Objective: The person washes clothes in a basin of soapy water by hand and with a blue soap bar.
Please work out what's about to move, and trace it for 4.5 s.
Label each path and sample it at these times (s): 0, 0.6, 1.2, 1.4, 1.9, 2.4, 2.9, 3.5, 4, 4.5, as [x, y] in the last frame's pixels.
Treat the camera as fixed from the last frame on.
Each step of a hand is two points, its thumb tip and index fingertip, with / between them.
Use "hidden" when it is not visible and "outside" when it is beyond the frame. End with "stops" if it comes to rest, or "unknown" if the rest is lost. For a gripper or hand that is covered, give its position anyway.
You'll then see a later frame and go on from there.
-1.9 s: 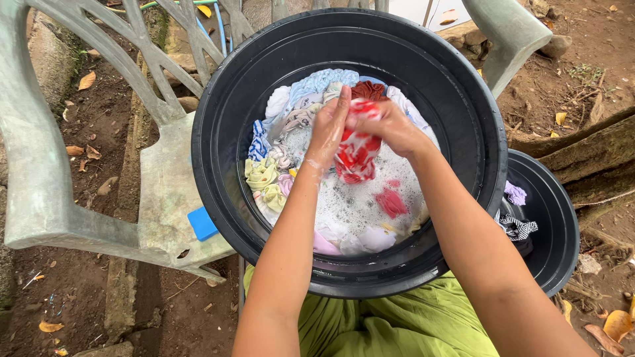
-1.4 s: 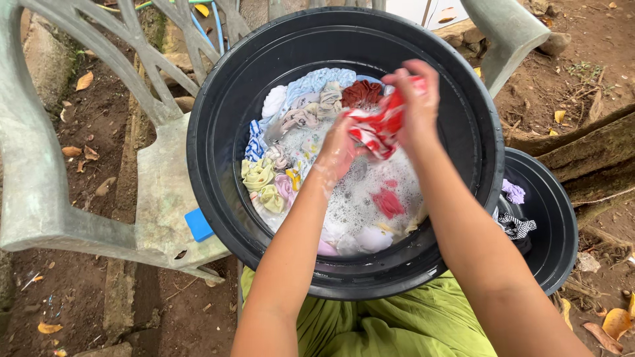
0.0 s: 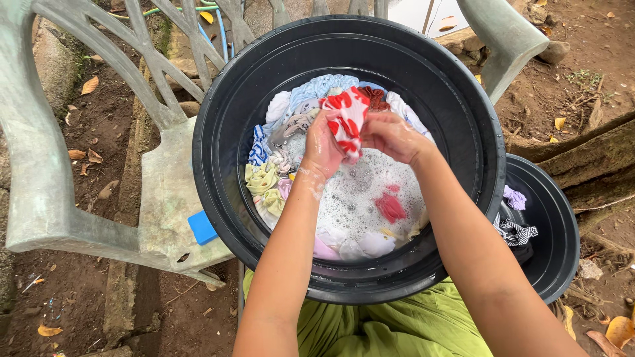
red and white patterned cloth: [347, 119] [357, 127] [362, 158] [361, 158] [384, 129] [343, 145] [370, 149] [341, 154] [326, 158] [326, 158]
left hand: [332, 112]/[347, 105] [315, 114]/[328, 118] [337, 151]/[324, 167] [346, 136]/[339, 159] [370, 155]/[367, 145] [336, 121]/[356, 134] [355, 109]/[360, 132] [309, 124]/[302, 119] [275, 123]/[265, 114] [202, 191]/[181, 187]
right hand: [364, 127]/[355, 127] [400, 94]/[389, 97] [387, 130]/[393, 130] [374, 175]/[375, 151] [411, 87]/[401, 83] [330, 139]/[340, 148] [392, 95]/[392, 106] [366, 121]/[377, 118] [302, 144]/[306, 128] [176, 171]/[175, 154]

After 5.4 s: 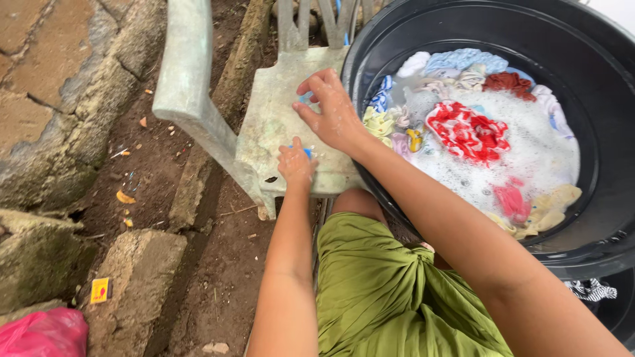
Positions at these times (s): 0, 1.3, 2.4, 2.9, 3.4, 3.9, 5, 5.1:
red and white patterned cloth: [468, 132] [467, 153] [464, 152] [516, 122] [516, 127] [511, 138] [496, 123] [507, 129]
blue soap bar: [305, 155] [533, 126] hidden hidden hidden [570, 153] hidden hidden
left hand: [316, 163]/[298, 143] [444, 131]/[423, 124] [507, 155]/[472, 166] [523, 109]/[526, 120] [503, 100]/[532, 107] [499, 96]/[514, 111] [500, 112]/[520, 115] [502, 110]/[527, 117]
right hand: [297, 109]/[302, 95] [564, 88]/[527, 100] [474, 159]/[496, 148] [552, 103]/[534, 101] [526, 118]/[510, 115] [542, 122]/[542, 116] [523, 105]/[516, 101] [536, 110]/[523, 112]

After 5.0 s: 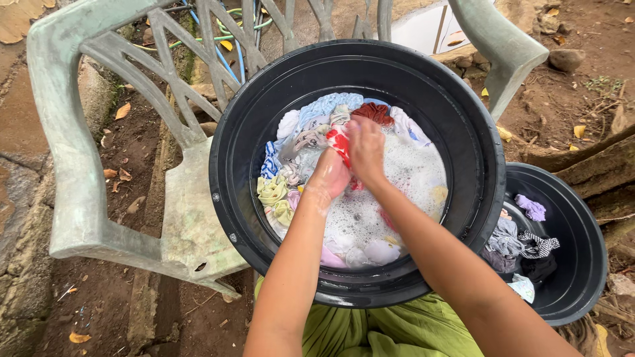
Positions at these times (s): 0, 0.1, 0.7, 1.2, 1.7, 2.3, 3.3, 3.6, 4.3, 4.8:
red and white patterned cloth: [340, 145] [348, 148] [338, 145] [349, 151] [355, 141] [333, 144] [332, 143] [332, 143] [340, 149] [363, 157]
blue soap bar: hidden hidden hidden [390, 145] [378, 145] [353, 126] [354, 130] [370, 156] [377, 148] [396, 128]
left hand: [342, 134]/[360, 130] [341, 133]/[363, 131] [330, 128]/[356, 129] [341, 130]/[356, 133] [354, 148]/[360, 147] [333, 128]/[357, 124] [333, 129]/[356, 127] [313, 119]/[341, 117] [328, 127]/[348, 133] [354, 162]/[359, 162]
right hand: [353, 125]/[354, 121] [370, 122]/[370, 125] [354, 125]/[357, 123] [375, 128]/[377, 124] [388, 110]/[381, 116] [346, 126]/[356, 108] [347, 126]/[353, 117] [362, 126]/[347, 134] [363, 143]/[356, 132] [394, 105]/[391, 95]

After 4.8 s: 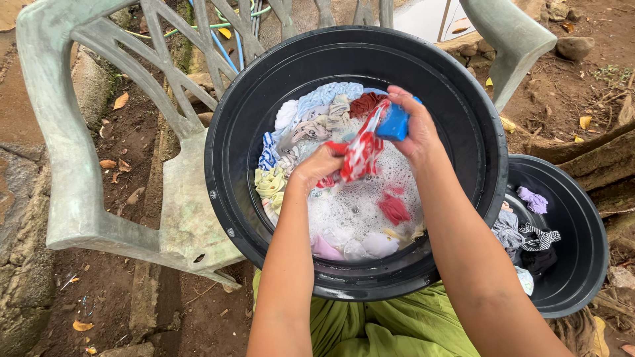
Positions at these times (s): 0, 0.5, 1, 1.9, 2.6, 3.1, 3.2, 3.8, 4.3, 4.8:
red and white patterned cloth: [361, 151] [344, 138] [341, 133] [330, 127] [351, 150] [354, 148] [358, 152] [353, 139] [365, 148] [341, 138]
blue soap bar: [395, 121] [359, 120] hidden hidden [388, 138] [381, 133] [374, 135] hidden hidden hidden
left hand: [352, 156]/[357, 156] [348, 128]/[370, 131] [337, 123]/[360, 117] [332, 123]/[354, 122] [336, 137]/[349, 141] [331, 121]/[362, 133] [345, 123]/[374, 132] [334, 119]/[370, 121] [330, 117]/[354, 122] [316, 111]/[352, 112]
right hand: [393, 97]/[390, 87] [350, 111]/[354, 100] [364, 115]/[368, 107] [346, 122]/[348, 111] [376, 116]/[380, 113] [398, 96]/[390, 104] [383, 95]/[379, 100] [381, 119]/[371, 126] [328, 127]/[331, 110] [361, 115]/[358, 123]

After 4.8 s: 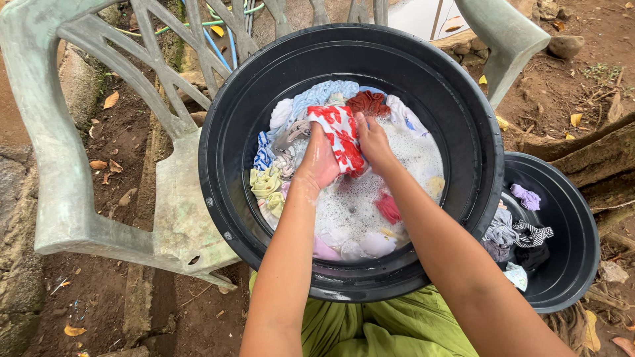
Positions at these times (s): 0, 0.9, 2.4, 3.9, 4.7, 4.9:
red and white patterned cloth: [339, 137] [360, 144] [331, 129] [354, 148] [344, 146] [339, 134]
blue soap bar: hidden [389, 131] hidden [381, 132] [357, 136] [351, 137]
left hand: [314, 110]/[350, 111] [360, 168]/[363, 163] [327, 123]/[350, 124] [356, 164]/[361, 158] [330, 122]/[349, 120] [338, 124]/[359, 122]
right hand: [359, 115]/[356, 122] [385, 97]/[385, 99] [342, 125]/[345, 112] [372, 104]/[376, 103] [330, 119]/[331, 100] [360, 112]/[361, 106]

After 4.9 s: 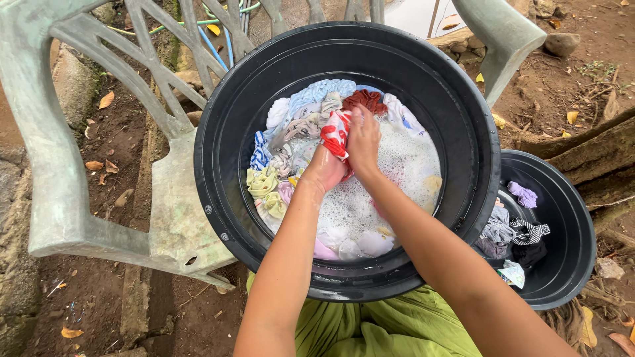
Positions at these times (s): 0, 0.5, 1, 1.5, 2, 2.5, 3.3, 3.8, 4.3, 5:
red and white patterned cloth: [336, 134] [321, 127] [307, 136] [308, 137] [316, 139] [326, 137] [350, 149] [350, 152] [332, 140] [337, 130]
blue soap bar: [348, 136] [334, 139] [337, 169] [362, 143] [334, 119] [362, 146] [381, 123] [384, 128] [357, 112] [369, 153]
left hand: [335, 124]/[356, 122] [322, 120]/[336, 123] [291, 115]/[313, 116] [286, 112]/[312, 103] [329, 128]/[346, 122] [321, 118]/[337, 108] [341, 153]/[345, 153] [350, 168]/[353, 156] [336, 127]/[348, 124] [321, 125]/[340, 116]
right hand: [357, 112]/[358, 105] [326, 130]/[322, 136] [316, 163]/[314, 161] [350, 118]/[349, 116] [329, 120]/[334, 98] [356, 107]/[352, 114] [375, 90]/[377, 89] [382, 91]/[381, 94] [349, 105]/[356, 93] [371, 123]/[366, 124]

